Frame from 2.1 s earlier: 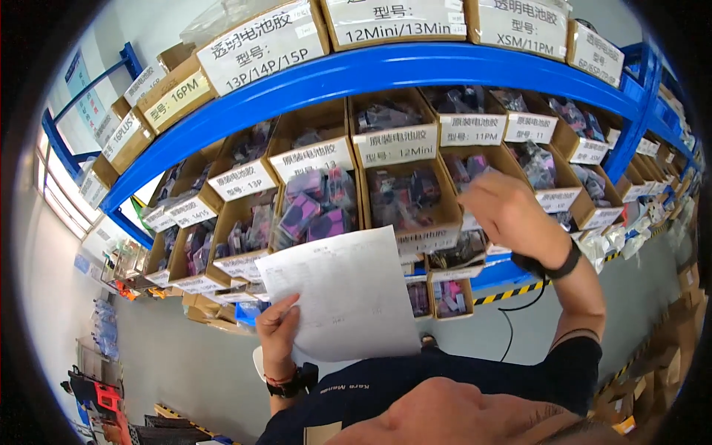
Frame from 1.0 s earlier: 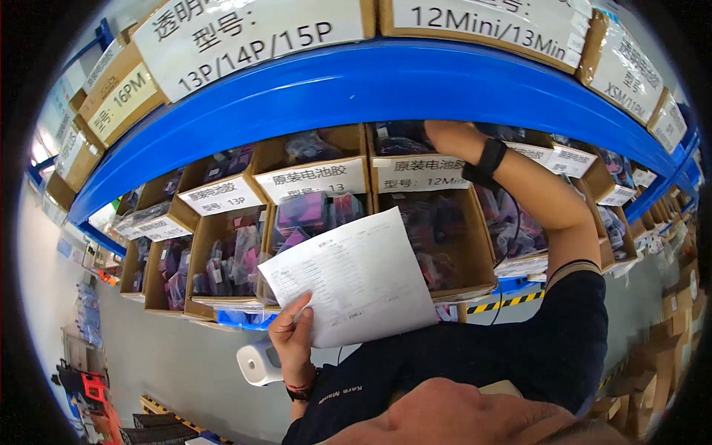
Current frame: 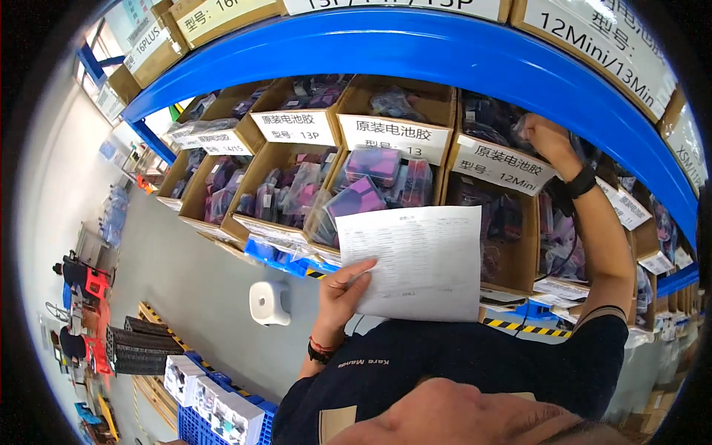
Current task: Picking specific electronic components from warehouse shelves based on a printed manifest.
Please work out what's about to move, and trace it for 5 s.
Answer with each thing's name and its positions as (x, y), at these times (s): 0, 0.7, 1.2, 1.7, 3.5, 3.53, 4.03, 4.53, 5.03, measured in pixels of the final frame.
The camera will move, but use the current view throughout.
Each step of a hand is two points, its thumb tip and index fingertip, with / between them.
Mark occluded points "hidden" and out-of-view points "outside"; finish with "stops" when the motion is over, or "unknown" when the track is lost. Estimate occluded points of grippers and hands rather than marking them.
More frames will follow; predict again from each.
printed paper manifest: (412, 264) (424, 258) (483, 262) (449, 284) (226, 336) (224, 332) (213, 291) (211, 279) (214, 279)
light purple battery adhesive strip: hidden (541, 127) (454, 266) (413, 300) (201, 352) (199, 348) (186, 302) (184, 285) (189, 283)
clear plastic bag: hidden hidden hidden hidden (293, 195) (293, 195) (293, 195) (302, 190) (314, 193)
left hand: (366, 281)/(370, 265) (375, 276)/(379, 262) (424, 279)/(423, 275) (405, 302)/(410, 300) (197, 357)/(202, 350) (196, 353)/(200, 347) (181, 305)/(187, 302) (180, 288)/(186, 285) (184, 286)/(190, 283)
right hand: (528, 130)/(525, 127) (546, 126)/(545, 117) (482, 321)/(486, 309) (492, 332)/(492, 323) (338, 172)/(338, 166) (327, 170)/(326, 165) (330, 170)/(326, 164) (334, 173)/(335, 171) (325, 173)/(336, 172)

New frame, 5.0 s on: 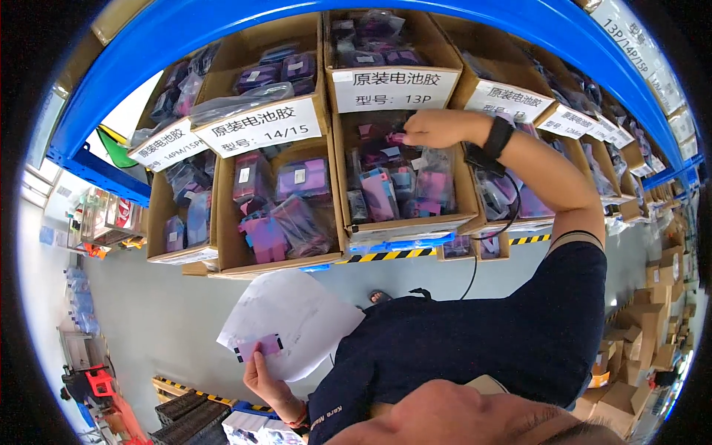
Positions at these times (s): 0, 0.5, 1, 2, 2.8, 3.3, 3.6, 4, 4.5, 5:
printed paper manifest: (289, 323) (291, 322) (293, 320) (303, 345) (304, 327) (305, 325) (307, 327) stops
light purple battery adhesive strip: (258, 347) (262, 348) (267, 349) (275, 386) (266, 358) (268, 352) (270, 352) (271, 352) (270, 345) (270, 343)
clear plastic bag: (434, 169) (429, 161) (423, 151) stops
right hand: (411, 144)/(418, 140) (383, 131)/(380, 125) (377, 115)/(370, 117) (369, 115)/(362, 114) (405, 138)/(395, 132) (399, 133)/(401, 127) (392, 161)/(385, 145) (386, 126)/(380, 128) (397, 166)/(382, 145) (395, 132)/(388, 131)

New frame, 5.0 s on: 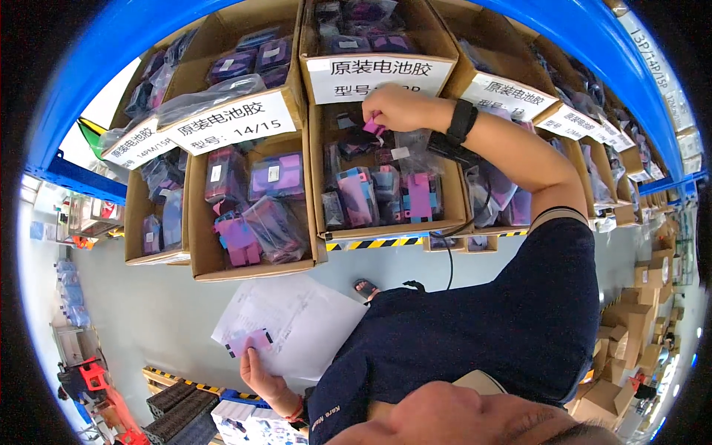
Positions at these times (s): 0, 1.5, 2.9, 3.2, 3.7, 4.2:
printed paper manifest: (289, 327) (291, 318) (284, 412) outside outside outside
light purple battery adhesive strip: (249, 342) (254, 337) (278, 432) outside outside outside
pink battery adhesive strip: hidden hidden (472, 142) (264, 387) outside outside
left hand: (249, 351)/(249, 339) (253, 346)/(255, 334) (286, 438)/(279, 429) outside outside outside
right hand: (380, 123)/(373, 121) (431, 182)/(427, 182) (452, 120)/(429, 74) (266, 379)/(262, 395) outside outside

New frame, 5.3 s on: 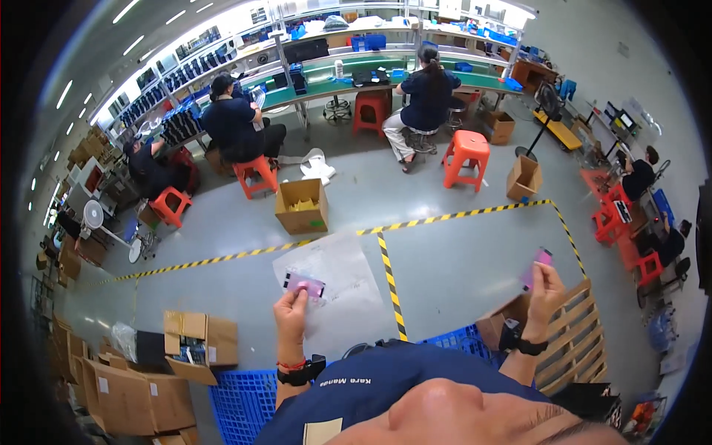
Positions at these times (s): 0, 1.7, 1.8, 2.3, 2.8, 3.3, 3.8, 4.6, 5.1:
printed paper manifest: (332, 295) (331, 89) (332, 88) (336, 89) (333, 90) (334, 90) (336, 88) (342, 83) (347, 78)
light purple battery adhesive strip: (304, 285) (311, 90) (311, 89) (318, 84) (317, 83) (317, 84) (320, 85) (330, 81) (349, 71)
pink battery adhesive strip: (536, 269) (401, 78) (401, 77) (398, 82) (389, 88) (380, 88) stops
left hand: (302, 292)/(305, 286) (315, 83)/(316, 84) (316, 82)/(316, 83) (323, 78)/(323, 81) (321, 78)/(321, 81) (322, 78)/(321, 82) (324, 79)/(324, 81) (334, 75)/(333, 78) (343, 73)/(340, 76)
right hand: (535, 268)/(534, 265) (401, 81)/(400, 79) (400, 80)/(400, 79) (397, 85)/(397, 83) (390, 88)/(396, 88) (381, 88)/(382, 88) (379, 88)/(384, 86) (359, 72)/(361, 70) (355, 67)/(356, 67)

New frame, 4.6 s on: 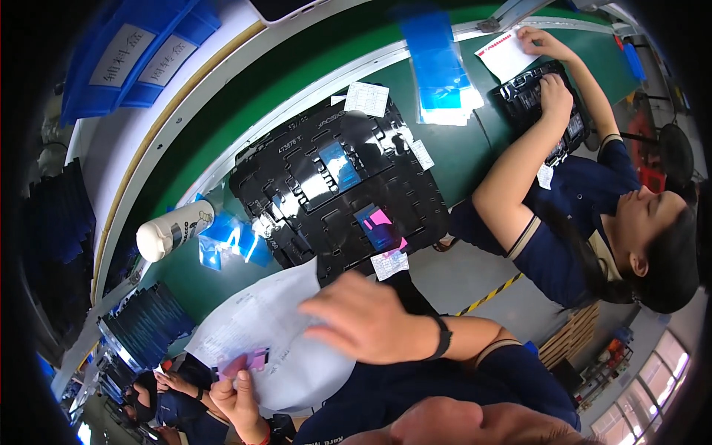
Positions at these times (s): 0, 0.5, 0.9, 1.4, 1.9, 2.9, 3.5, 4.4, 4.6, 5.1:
printed paper manifest: (273, 339) (278, 339) (273, 337) (265, 342) (262, 336) (274, 349) (277, 349) (279, 392) (292, 440) outside
light purple battery adhesive strip: (243, 363) (269, 348) (345, 143) (348, 149) (353, 144) hidden hidden hidden hidden hidden
pink battery adhesive strip: (384, 230) (384, 230) (384, 230) (384, 230) (393, 223) (369, 44) (359, 42) hidden hidden hidden
black plastic tray: (339, 195) (339, 195) (339, 195) (332, 198) (333, 201) (370, 60) (355, 51) (290, 161) hidden hidden
left hand: (244, 372)/(242, 361) (266, 372)/(253, 352) (247, 369)/(238, 355) (237, 368)/(232, 355) (238, 368)/(234, 356) (259, 383)/(251, 374) (258, 378)/(251, 368) (274, 418)/(264, 410) outside outside
right hand: (317, 335)/(308, 306) (282, 348)/(284, 341) (352, 151)/(360, 141) (413, 188)/(426, 169) (422, 176)/(425, 154) (410, 25)/(420, 21) (411, 32)/(426, 23) (270, 346)/(271, 343) (271, 412)/(276, 410) outside

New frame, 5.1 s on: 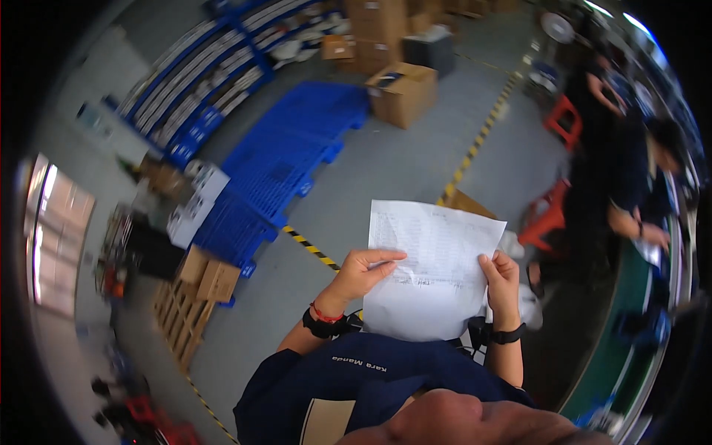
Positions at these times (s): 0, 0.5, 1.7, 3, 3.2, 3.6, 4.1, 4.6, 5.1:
printed paper manifest: (428, 269) (307, 205) (210, 131) (167, 133) (163, 141) (154, 149) (147, 149) (145, 149) (148, 140)
left hand: (400, 272)/(408, 262) (286, 222)/(285, 213) (203, 139)/(202, 138) (162, 139)/(161, 139) (159, 146)/(158, 147) (152, 153)/(150, 154) (142, 153)/(140, 153) (140, 152)/(138, 152) (142, 144)/(141, 144)
right hand: (488, 261)/(484, 265) (372, 156)/(370, 155) (194, 51)/(193, 48) (178, 74)/(180, 74) (174, 84)/(175, 84) (167, 94)/(166, 94) (156, 106)/(155, 106) stops

